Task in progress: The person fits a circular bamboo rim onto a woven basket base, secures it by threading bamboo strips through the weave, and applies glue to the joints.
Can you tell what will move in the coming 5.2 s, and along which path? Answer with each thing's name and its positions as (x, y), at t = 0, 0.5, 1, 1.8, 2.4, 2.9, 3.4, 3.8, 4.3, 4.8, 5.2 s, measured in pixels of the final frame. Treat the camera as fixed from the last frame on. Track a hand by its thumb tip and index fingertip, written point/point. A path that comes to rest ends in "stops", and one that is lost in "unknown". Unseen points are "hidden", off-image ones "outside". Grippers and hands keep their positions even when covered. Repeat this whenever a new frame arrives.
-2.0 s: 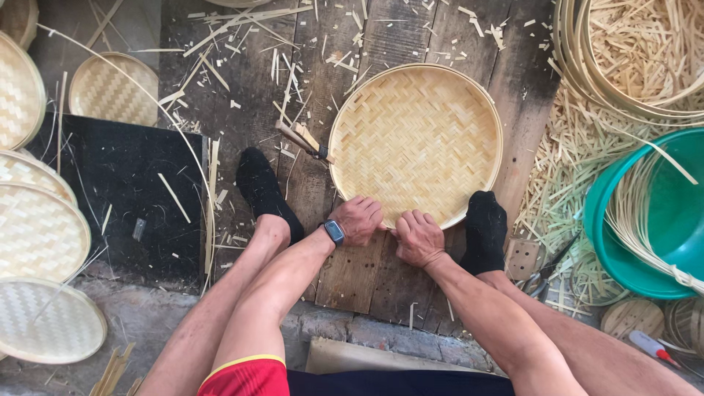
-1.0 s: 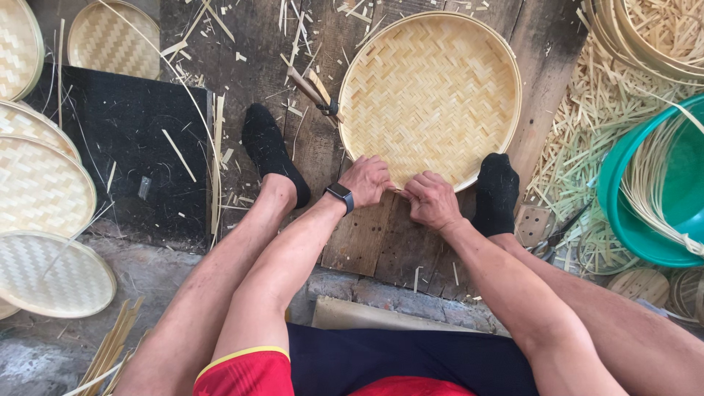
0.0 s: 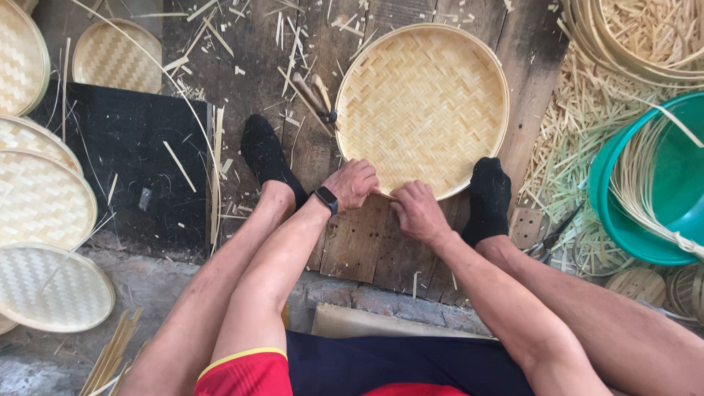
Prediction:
round woven bamboo basket with rim: (422, 112) (423, 108) (421, 108) (420, 116) (420, 116) (407, 114) (405, 115) (400, 111) (399, 112) (402, 98) (409, 108)
wooden clamp with black binding: (320, 108) (320, 108) (320, 108) (320, 108) (325, 112) (325, 61) (322, 66) (352, 24) (352, 21) (358, 8) (412, 4)
left hand: (376, 187)/(372, 185) (379, 183)/(373, 182) (376, 183)/(374, 183) (371, 182)/(359, 164) (364, 169)/(356, 173) (359, 176)/(351, 177) (362, 177)/(358, 182) (370, 181)/(360, 180) (382, 187)/(378, 189) (380, 179)/(379, 182) (380, 181)/(375, 186)
right hand: (397, 201)/(396, 197) (395, 196)/(394, 192) (406, 196)/(404, 193) (399, 203)/(414, 191) (395, 201)/(409, 193) (402, 203)/(416, 193) (396, 200)/(411, 191) (485, 144)/(499, 139) (435, 204)/(447, 186) (417, 187)/(435, 175) (428, 201)/(437, 185)

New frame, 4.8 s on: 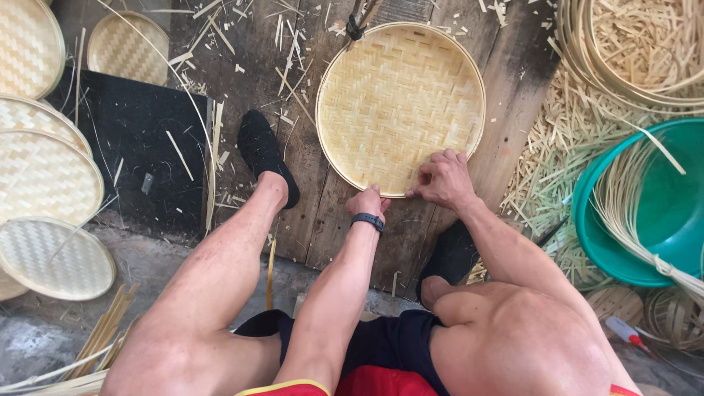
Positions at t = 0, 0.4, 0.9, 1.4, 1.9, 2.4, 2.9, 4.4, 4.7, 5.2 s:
round woven bamboo basket with rim: (400, 110) (406, 119) (424, 117) (432, 125) (401, 136) (408, 117) (395, 111) (392, 113) (393, 111) (398, 112)
wooden clamp with black binding: (359, 21) (408, 17) (417, 8) (457, 8) (482, 78) (510, 94) (498, 128) (541, 177) stops
left hand: (376, 187)/(375, 190) (375, 188)/(369, 193) (408, 196)/(396, 182) (410, 205)/(398, 197) (402, 224)/(401, 214) (411, 204)/(403, 201) (393, 200)/(390, 186) (371, 191)/(368, 185) (409, 196)/(396, 195) (395, 195)/(390, 192)
right hand: (408, 197)/(426, 186) (418, 212)/(428, 196) (445, 196)/(458, 180) (431, 212)/(451, 206) (455, 190)/(458, 179) (442, 206)/(458, 187) (528, 142)/(523, 139) (422, 160)/(435, 161) (412, 161)/(428, 160) (418, 161)/(431, 160)

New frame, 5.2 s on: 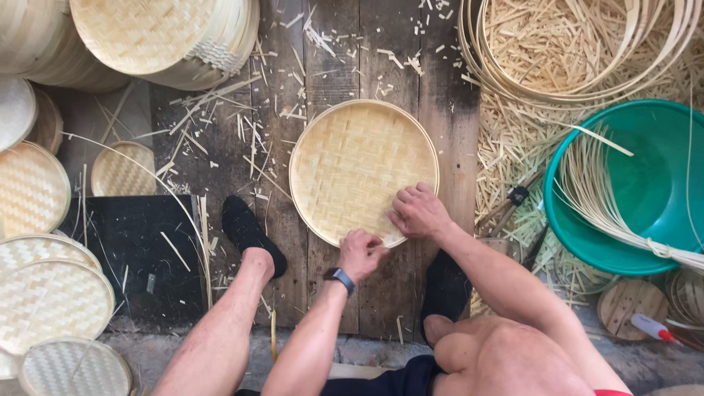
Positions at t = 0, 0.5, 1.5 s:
round woven bamboo basket with rim: (364, 175) (362, 185) (383, 203)
left hand: (381, 249)/(376, 246) (380, 242)/(375, 239) (329, 210)/(311, 214)
right hand: (390, 216)/(403, 213) (417, 202)/(418, 203) (445, 192)/(458, 211)

